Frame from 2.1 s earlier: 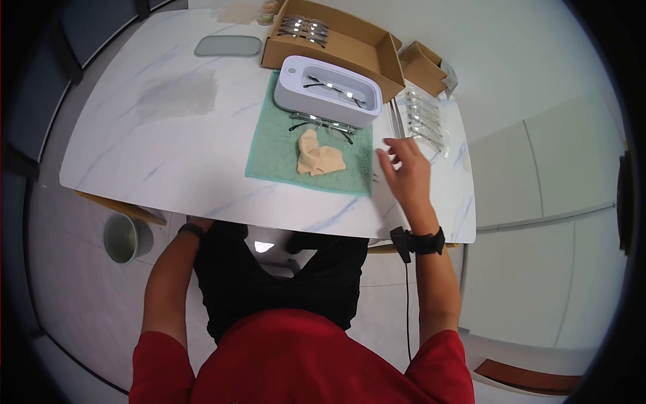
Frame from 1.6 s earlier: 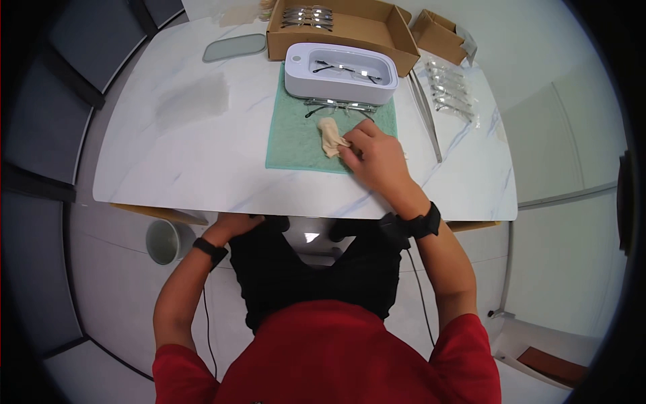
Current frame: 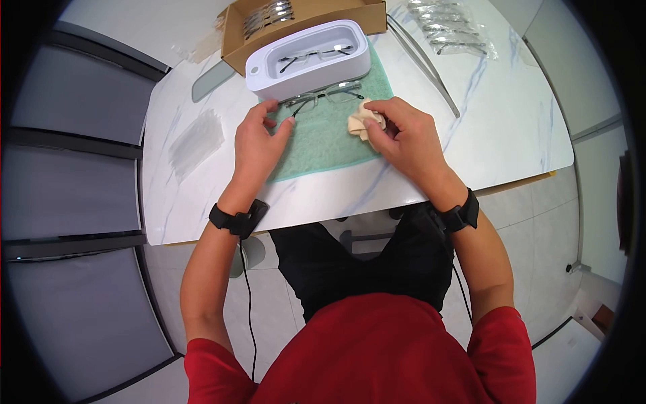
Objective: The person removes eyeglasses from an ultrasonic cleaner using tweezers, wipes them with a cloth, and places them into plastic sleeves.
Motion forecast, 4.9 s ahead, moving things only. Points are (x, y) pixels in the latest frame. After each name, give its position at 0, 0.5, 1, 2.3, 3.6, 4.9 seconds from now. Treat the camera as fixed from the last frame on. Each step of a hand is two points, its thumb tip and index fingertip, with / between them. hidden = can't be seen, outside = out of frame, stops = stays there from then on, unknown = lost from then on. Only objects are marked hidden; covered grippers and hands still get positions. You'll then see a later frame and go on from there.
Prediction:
beige cleaning cloth: (363, 122) (363, 123) (363, 122) (358, 93) (349, 134) (356, 92)
thin dark-framed eyeglasses: (324, 95) (324, 95) (329, 94) (337, 123) (331, 125) (328, 142)
left hand: (290, 122)/(276, 105) (297, 121)/(288, 102) (307, 120)/(296, 105) (308, 146)/(317, 145) (314, 155)/(321, 157) (297, 169)/(295, 166)
right hand: (368, 124)/(370, 110) (368, 124)/(370, 112) (369, 124)/(371, 111) (365, 103)/(367, 94) (350, 125)/(341, 115) (366, 114)/(360, 103)

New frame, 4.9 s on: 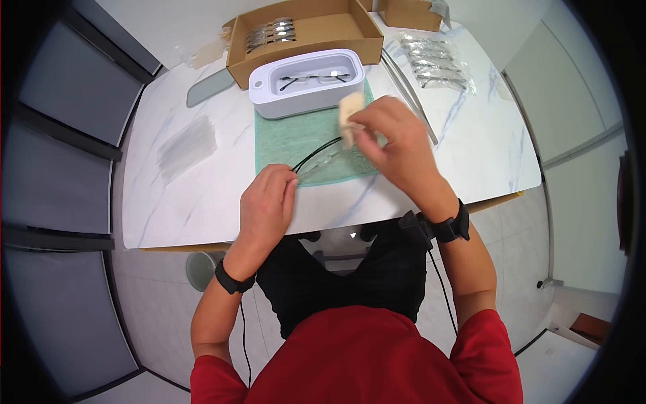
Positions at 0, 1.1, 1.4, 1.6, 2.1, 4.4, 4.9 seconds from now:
beige cleaning cloth: (351, 116) (363, 129) (363, 135) stops
thin dark-framed eyeglasses: (321, 159) (301, 155) (290, 151) (285, 152) (254, 151) (244, 156) (246, 157)
left hand: (292, 181)/(291, 177) (269, 179)/(268, 175) (258, 180)/(260, 175) (254, 182)/(256, 177) (229, 182)/(232, 179) (223, 186)/(227, 182) unknown
right hand: (362, 135)/(359, 125) (375, 123)/(372, 120) (372, 128)/(369, 127) (372, 131)/(369, 128) stops

